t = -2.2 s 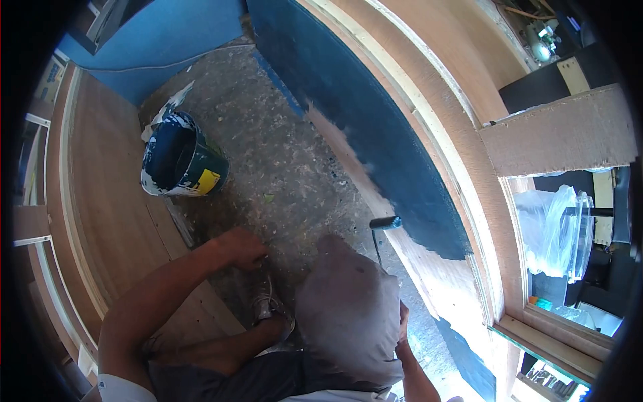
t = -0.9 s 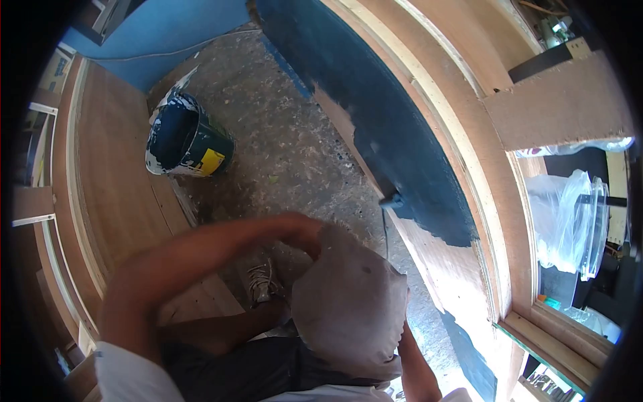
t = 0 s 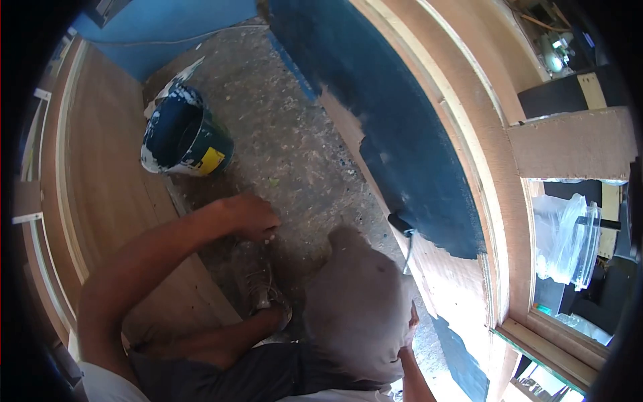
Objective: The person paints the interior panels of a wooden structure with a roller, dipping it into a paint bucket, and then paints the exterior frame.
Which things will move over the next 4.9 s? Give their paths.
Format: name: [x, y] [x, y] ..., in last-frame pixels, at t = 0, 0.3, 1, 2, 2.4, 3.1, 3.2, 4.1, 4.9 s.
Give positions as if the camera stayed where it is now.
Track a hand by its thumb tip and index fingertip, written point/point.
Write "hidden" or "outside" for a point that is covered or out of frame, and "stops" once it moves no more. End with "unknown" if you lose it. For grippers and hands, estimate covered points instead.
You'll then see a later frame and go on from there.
small paint roller with yellow and red handle: [410, 248] [391, 229] [360, 177] [341, 138] [335, 129] [403, 253] [392, 235] [358, 173] [373, 185]
left hand: [269, 236]/[266, 228] [271, 249]/[268, 240] [267, 246]/[263, 239] [267, 236]/[265, 228] [272, 234]/[268, 228] [269, 245]/[269, 237] [269, 245]/[269, 236] [269, 245]/[265, 237] [322, 120]/[330, 97]
right hand: [394, 305]/[402, 289] [386, 287]/[393, 267] [362, 233]/[368, 212] [339, 184]/[348, 166] [337, 177]/[345, 159] [390, 308]/[399, 291] [382, 292]/[393, 272] [357, 224]/[365, 203] [351, 211]/[355, 188]

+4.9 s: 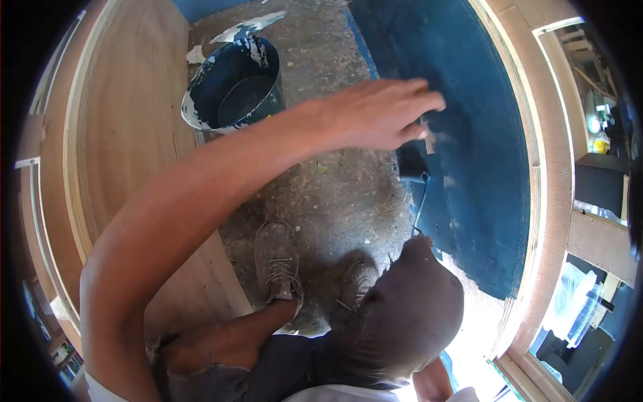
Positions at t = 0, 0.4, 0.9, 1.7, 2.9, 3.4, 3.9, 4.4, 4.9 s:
small paint roller with yellow and red handle: [422, 201] [410, 148] [400, 111] [439, 241] [426, 222] [421, 185] [405, 141] [426, 240] [450, 288]
left hand: [418, 132]/[430, 111] [399, 94]/[409, 65] [401, 66]/[405, 35] [382, 113]/[395, 87] [358, 134]/[372, 108] [361, 137]/[374, 111] [365, 130]/[379, 103] [368, 137]/[380, 111] [367, 149]/[381, 122]
right hand: [394, 219]/[405, 198] [395, 213]/[403, 189] [394, 169]/[402, 142] [416, 309]/[430, 293] [401, 283]/[399, 267] [409, 233]/[402, 226] [406, 185]/[396, 177] [427, 290]/[423, 278] [440, 348]/[431, 331]

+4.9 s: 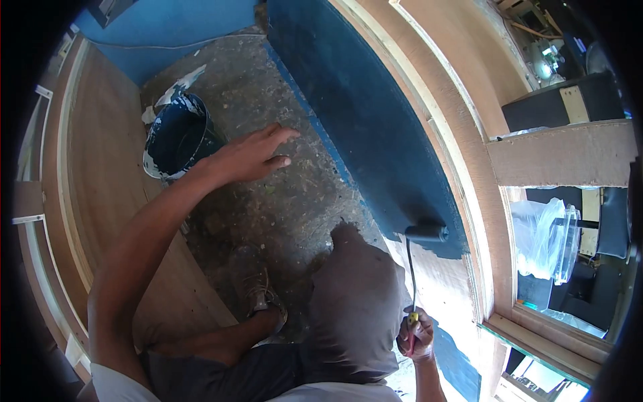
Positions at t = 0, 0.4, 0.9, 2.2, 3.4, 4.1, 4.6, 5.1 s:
small paint roller with yellow and red handle: [411, 263] [419, 265] [391, 206] [306, 123] [373, 228] [347, 159] [382, 217] [396, 266]
left hand: [286, 160]/[294, 135] [281, 164]/[289, 137] [282, 170]/[289, 146] [280, 167]/[287, 146] [282, 179]/[291, 157] [284, 178]/[292, 156] [283, 184]/[290, 162] [280, 199]/[289, 178]
right hand: [418, 323]/[405, 309] [419, 325]/[407, 309] [406, 279]/[397, 262] [321, 156]/[315, 153] [377, 281]/[371, 270] [353, 218]/[347, 209] [371, 274]/[375, 256] [390, 309]/[397, 295]

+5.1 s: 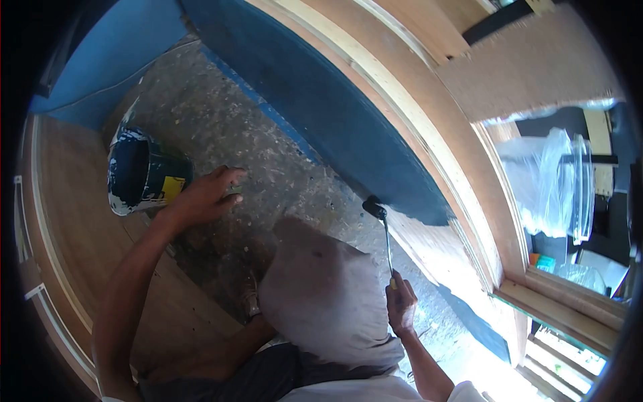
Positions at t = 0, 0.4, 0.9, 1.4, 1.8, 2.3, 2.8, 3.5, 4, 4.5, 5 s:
small paint roller with yellow and red handle: [388, 239] [385, 241] [362, 192] [111, 162] [121, 176] [113, 177] [98, 176] [103, 171] [112, 172] [117, 173] [120, 167]
left hand: [237, 201]/[242, 176] [242, 209]/[247, 183] [249, 238]/[245, 229] [254, 232]/[254, 224] [266, 224]/[271, 216] [260, 226]/[269, 215] [260, 227]/[269, 218] [255, 227]/[264, 219] [258, 225]/[262, 219] [256, 227]/[261, 222] [265, 238]/[262, 230]
right hand: [390, 287]/[395, 271] [385, 287]/[390, 271] [369, 259]/[371, 239] [140, 155]/[136, 140] [128, 165]/[128, 159] [130, 165]/[129, 159] [118, 169]/[118, 162] [126, 167]/[126, 165] [136, 165]/[136, 162] [146, 169]/[145, 166] [157, 166]/[154, 156]

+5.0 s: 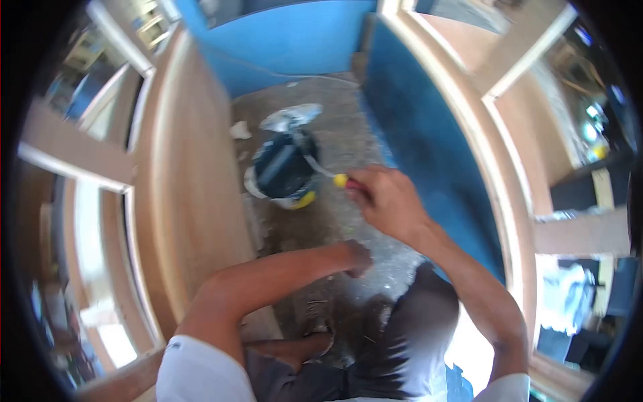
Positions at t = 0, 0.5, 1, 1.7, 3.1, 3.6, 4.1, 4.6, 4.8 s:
small paint roller with yellow and red handle: [313, 166] [354, 192] [441, 259] [447, 365] [447, 347] [462, 322] [463, 384] [459, 375] [459, 401]
left hand: [359, 276]/[357, 269] [354, 283]/[353, 275] [349, 282]/[351, 274] [332, 292]/[337, 280] [614, 266]/[602, 232] [606, 265]/[595, 239] [609, 267]/[604, 232] [603, 251]/[602, 223] [600, 246]/[598, 210]
right hand: [355, 191]/[352, 181] [411, 231]/[397, 218] [450, 316]/[455, 296] [435, 396]/[436, 389] [436, 381]/[434, 374] [452, 367]/[453, 359] outside outside outside

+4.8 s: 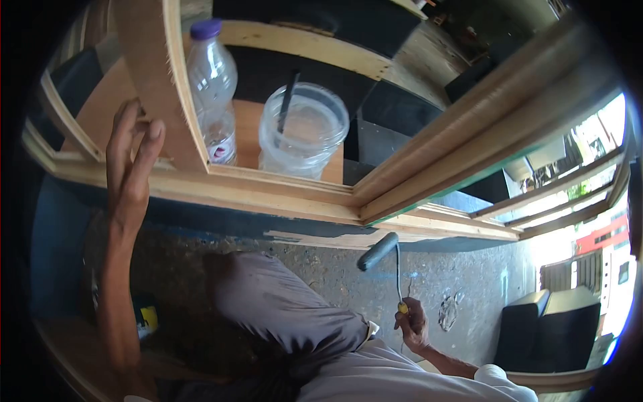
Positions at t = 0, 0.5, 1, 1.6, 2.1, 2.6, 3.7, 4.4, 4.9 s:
small paint roller with yellow and red handle: [398, 269] [407, 248] [395, 250] [406, 239] [431, 232] [413, 236] [430, 229] [620, 131] [578, 156]
left hand: [156, 123]/[157, 95] [150, 126]/[157, 96] [149, 127]/[155, 98] [159, 127]/[163, 99] [159, 128]/[162, 100] [158, 128]/[162, 101] [162, 131]/[161, 103] stops
right hand: [399, 313]/[401, 301] [379, 303]/[387, 280] [367, 308]/[372, 288] [373, 297]/[382, 273] [383, 295]/[391, 270] [373, 297]/[381, 273] [384, 291]/[395, 261] [576, 201]/[583, 152] [521, 241]/[531, 188]

